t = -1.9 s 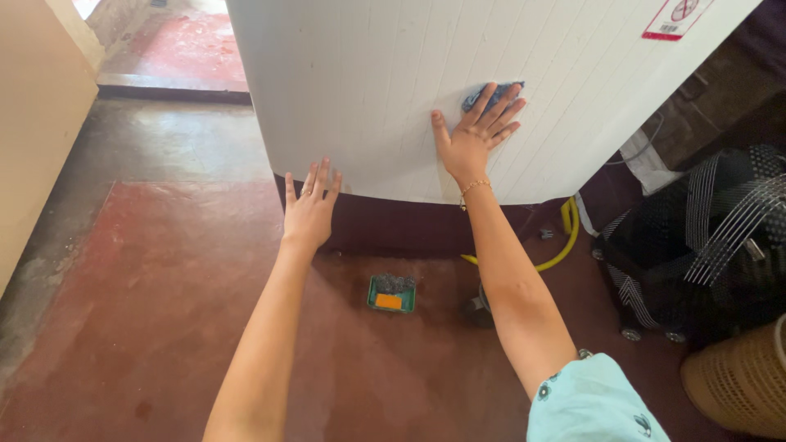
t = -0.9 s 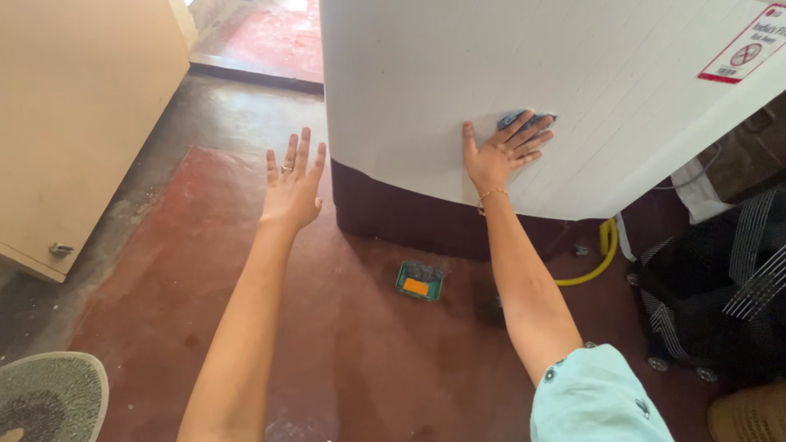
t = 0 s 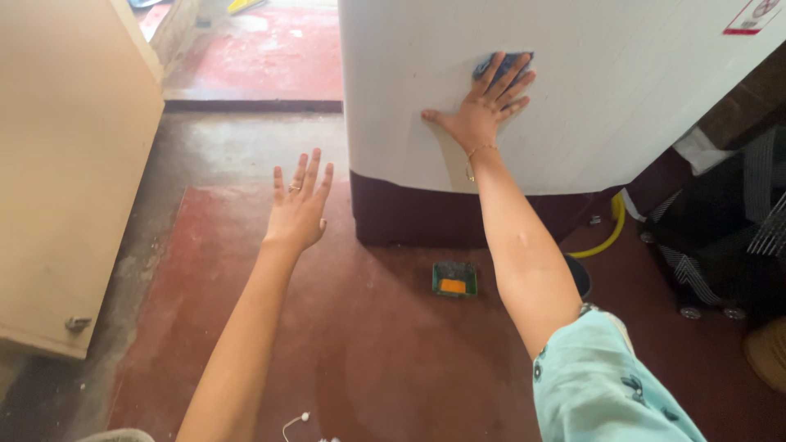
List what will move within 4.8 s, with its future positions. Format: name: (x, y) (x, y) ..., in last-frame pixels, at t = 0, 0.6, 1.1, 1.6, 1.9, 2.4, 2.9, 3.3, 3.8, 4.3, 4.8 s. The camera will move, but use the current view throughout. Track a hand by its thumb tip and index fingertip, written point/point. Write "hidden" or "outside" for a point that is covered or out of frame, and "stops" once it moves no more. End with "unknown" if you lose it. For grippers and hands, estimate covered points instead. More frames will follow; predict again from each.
blue scrubbing cloth: (502, 66) (505, 63) (496, 63) (456, 7) (449, 15) outside outside outside outside outside outside
left hand: (321, 221)/(330, 162) (400, 136)/(409, 51) (433, 128)/(413, 45) (431, 127)/(406, 42) (431, 126)/(404, 41) (431, 130)/(403, 45) (431, 129)/(401, 47) (432, 132)/(400, 46) (431, 131)/(398, 46) stops
right hand: (423, 112)/(510, 55) (424, 113)/(512, 53) (435, 90)/(489, 47) (420, 46)/outside (414, 52)/outside outside outside (406, 17)/outside (405, 10)/outside outside outside

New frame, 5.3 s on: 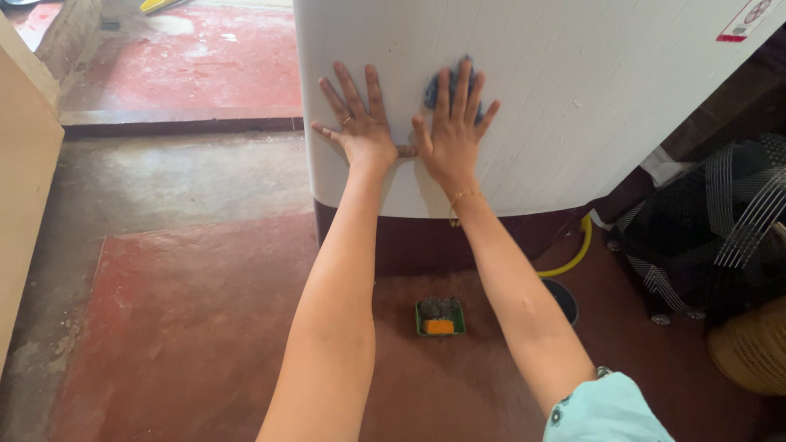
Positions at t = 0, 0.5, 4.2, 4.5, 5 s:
blue scrubbing cloth: (453, 92) (421, 99) (475, 52) (455, 80) (416, 161)
left hand: (420, 157)/(366, 66) (411, 150)/(363, 66) (409, 80)/(431, 18) (409, 87)/(436, 16) (394, 108)/(433, 23)
right hand: (412, 112)/(445, 66) (388, 134)/(396, 82) (420, 88)/(472, 29) (412, 121)/(445, 74) (389, 194)/(394, 154)

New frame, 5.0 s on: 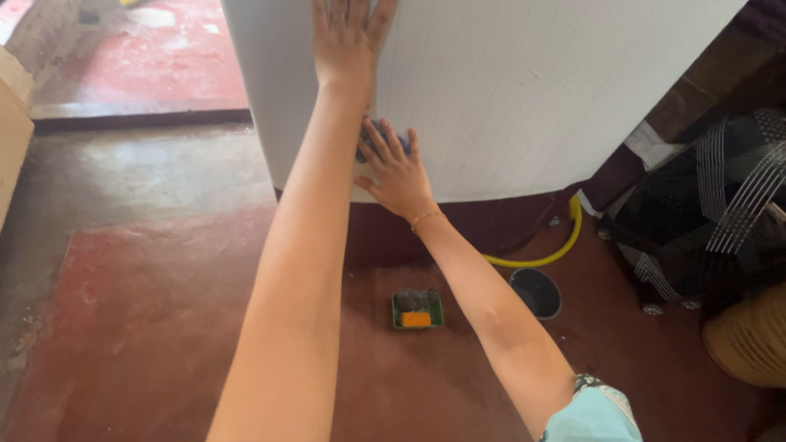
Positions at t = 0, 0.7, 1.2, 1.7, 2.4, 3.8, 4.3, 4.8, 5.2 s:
blue scrubbing cloth: (383, 146) (395, 169) (417, 155) (426, 157) (457, 186) (507, 176) (422, 177) (393, 190) (389, 156)
left hand: (354, 88)/outside (358, 121)/(366, 35) (374, 156)/(363, 52) (377, 160)/(363, 52) (381, 159)/(359, 53) (380, 156)/(349, 61) (378, 161)/(351, 59) (375, 164)/(352, 62) (363, 148)/(356, 56)
right hand: (357, 183)/(359, 140) (385, 194)/(375, 161) (397, 180)/(413, 140) (415, 175)/(439, 139) (450, 203)/(474, 174) (474, 182)/(509, 169) (385, 209)/(403, 173) (371, 229)/(379, 192) (370, 198)/(377, 158)

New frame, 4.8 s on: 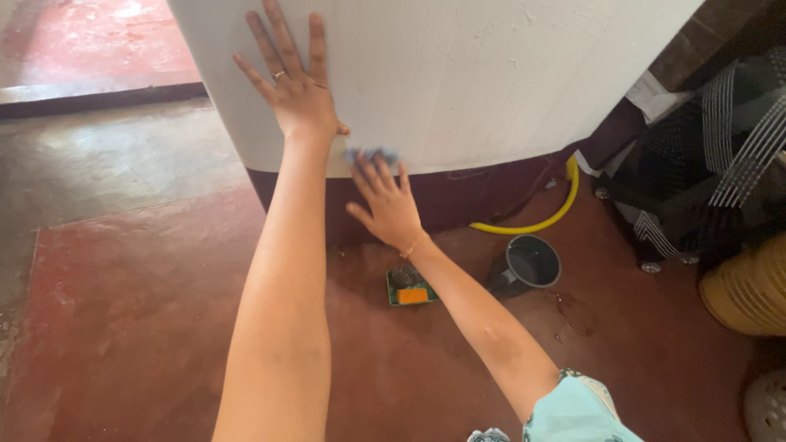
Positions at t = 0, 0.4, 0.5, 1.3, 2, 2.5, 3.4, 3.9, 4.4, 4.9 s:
blue scrubbing cloth: (371, 160) (363, 122) (365, 139) (341, 111) (407, 167) (409, 288) (399, 265) (344, 106) (400, 99) (390, 116)
left hand: (349, 132)/(311, 10) (334, 114)/(312, 2) (335, 122)/(311, 9) (270, 109)/(308, 70) (266, 110)/(296, 69) (269, 135)/(272, 87) (245, 114)/(286, 62) (247, 120)/(283, 65) (247, 123)/(285, 63) (348, 60)/outside
right hand: (349, 204)/(356, 163) (345, 171)/(350, 125) (343, 189)/(348, 143) (329, 165)/(325, 118) (415, 193)/(395, 171) (404, 296)/(406, 291) (404, 252)/(406, 248) (318, 148)/(325, 100) (359, 144)/(375, 97) (384, 149)/(370, 120)

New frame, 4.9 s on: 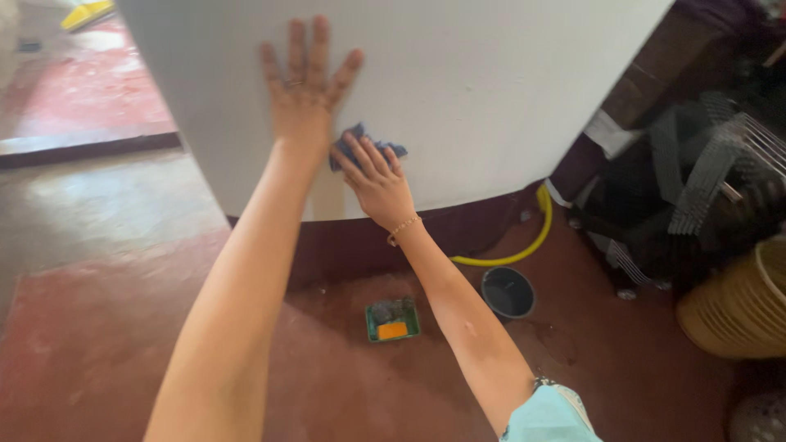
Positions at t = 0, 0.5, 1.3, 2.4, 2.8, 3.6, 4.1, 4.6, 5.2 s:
blue scrubbing cloth: (364, 149) (499, 275) (452, 199) (493, 187) (475, 197) (448, 128) (442, 162) (456, 196) (453, 206)
left hand: (320, 100)/(361, 46) (305, 107)/(344, 30) (310, 134)/(349, 40) (303, 103)/(349, 47) (299, 108)/(347, 50) (294, 111)/(347, 52) (296, 116)/(348, 56) (299, 116)/(345, 58) (296, 124)/(343, 66)
right hand: (359, 179)/(345, 152) (500, 272)/(500, 269) (441, 182)/(470, 189) (497, 165)/(512, 182) (470, 177)/(497, 187) (397, 149)/(442, 121) (410, 179)/(441, 149) (430, 187)/(478, 186) (431, 199)/(472, 202)

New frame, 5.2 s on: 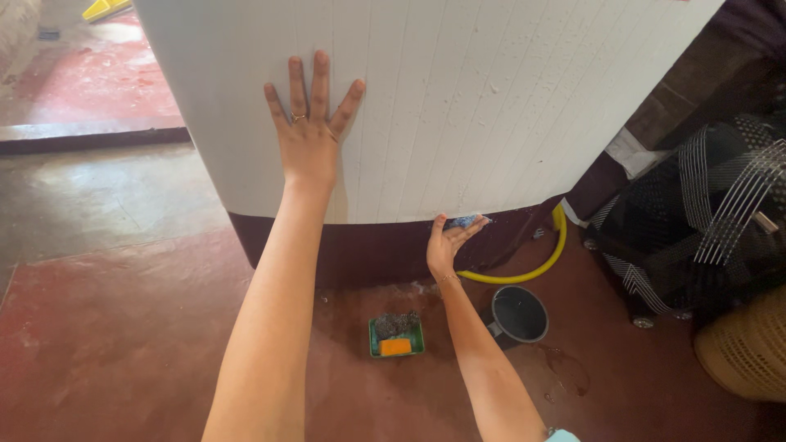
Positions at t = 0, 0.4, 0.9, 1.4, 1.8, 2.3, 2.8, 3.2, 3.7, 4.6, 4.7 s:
blue scrubbing cloth: (464, 223) (471, 216) (502, 208) (513, 205) (507, 213) (429, 239) (402, 263) (440, 227) (464, 226) (518, 214) (505, 234)
left hand: (306, 131)/(360, 74) (311, 139)/(358, 82) (315, 148)/(352, 90) (327, 164)/(347, 95) (325, 161)/(345, 101) (308, 157)/(336, 107) (306, 159)/(336, 115) (305, 162)/(331, 124) (300, 167)/(329, 132) (313, 183)/(327, 138) (312, 184)/(326, 141)
right hand: (441, 215)/(484, 221) (456, 203)/(489, 213) (500, 189)/(522, 203) (517, 187)/(528, 204) (509, 201)/(518, 210) (429, 213)/(447, 229) (418, 236)/(412, 252) (439, 217)/(452, 234) (465, 214)/(475, 224) (518, 207)/(524, 215) (518, 217)/(513, 230)

